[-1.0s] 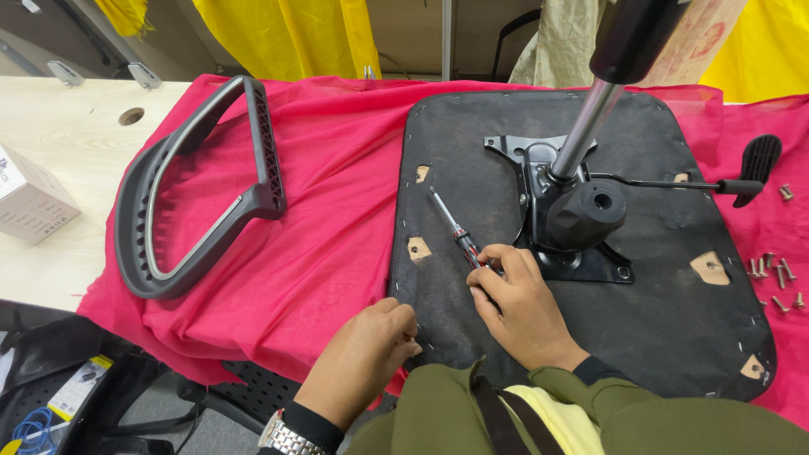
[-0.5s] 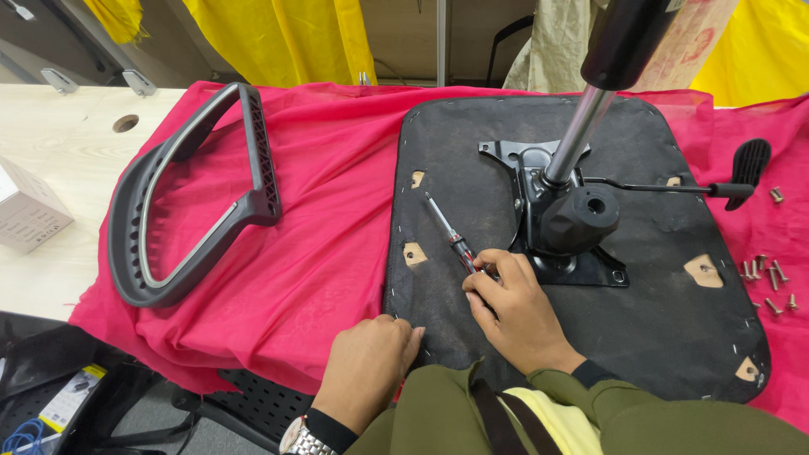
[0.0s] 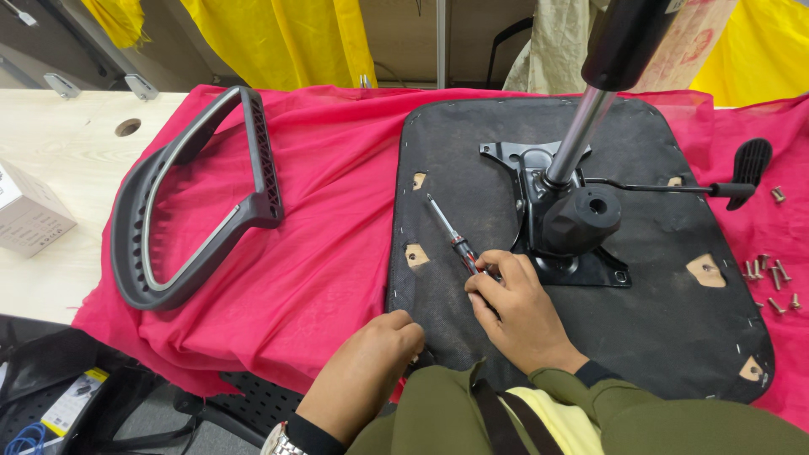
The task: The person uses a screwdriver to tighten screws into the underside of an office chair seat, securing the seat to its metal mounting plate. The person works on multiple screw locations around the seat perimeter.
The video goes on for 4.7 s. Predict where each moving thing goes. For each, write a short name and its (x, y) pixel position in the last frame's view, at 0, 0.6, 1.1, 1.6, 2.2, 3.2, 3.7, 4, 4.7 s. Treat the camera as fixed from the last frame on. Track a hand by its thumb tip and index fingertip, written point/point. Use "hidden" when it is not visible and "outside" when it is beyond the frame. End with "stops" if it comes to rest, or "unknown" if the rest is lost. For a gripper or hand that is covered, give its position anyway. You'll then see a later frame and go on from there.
left hand: (408, 356)/(410, 354) (417, 362)/(419, 342) (418, 355)/(399, 347) (424, 356)/(394, 352) (421, 349)/(400, 345) (422, 342)/(395, 359) (411, 356)/(405, 347) (422, 350)/(401, 341) (405, 359)/(407, 346)

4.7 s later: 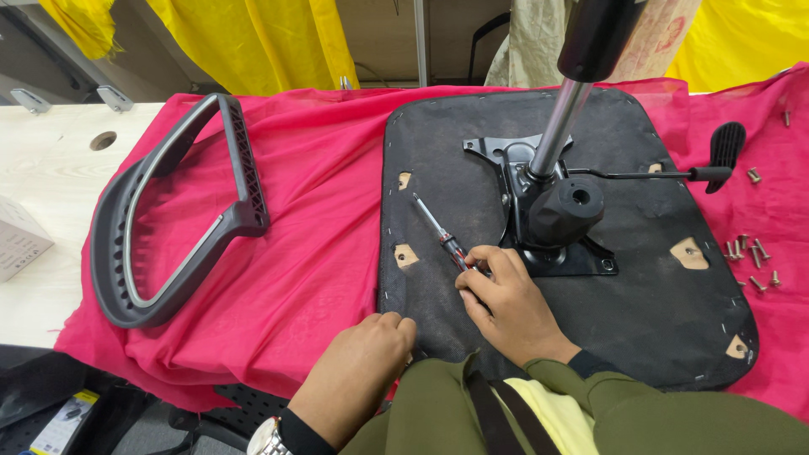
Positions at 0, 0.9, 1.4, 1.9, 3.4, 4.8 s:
red and black screwdriver: (449, 241) (449, 240) (450, 239) (450, 238) (450, 238) (739, 230)
silver screw: hidden hidden (449, 290) (544, 239) hidden hidden
left hand: (398, 360)/(398, 347) (414, 324)/(389, 336) (453, 300)/(434, 288) (500, 283)/(484, 256) (444, 261)/(418, 219) (446, 260)/(423, 221)
right hand: (463, 296)/(461, 285) (463, 296)/(461, 285) (466, 280)/(457, 268) (564, 245)/(549, 227) (496, 277)/(495, 251) (670, 233)/(668, 225)

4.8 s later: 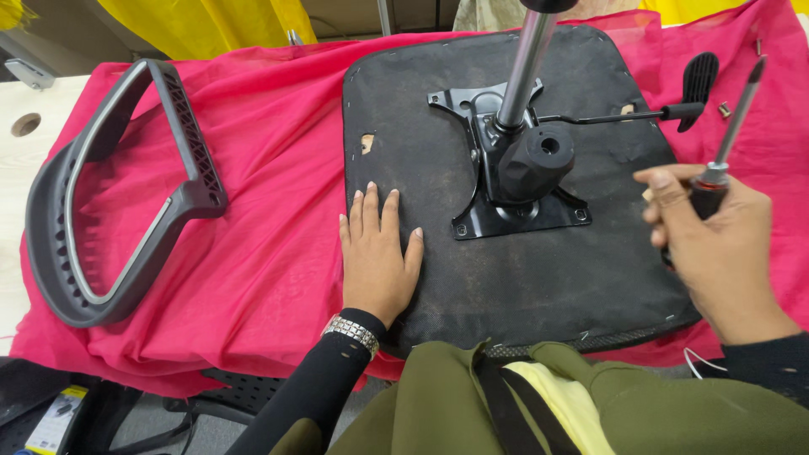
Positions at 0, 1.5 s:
red and black screwdriver: (715, 174) (455, 126)
black metal mounting plate with gas lift and lever: (509, 153) (440, 141)
left hand: (416, 231)/(389, 192) (413, 234)/(357, 186)
right hand: (644, 183)/(643, 175) (407, 166)/(442, 115)

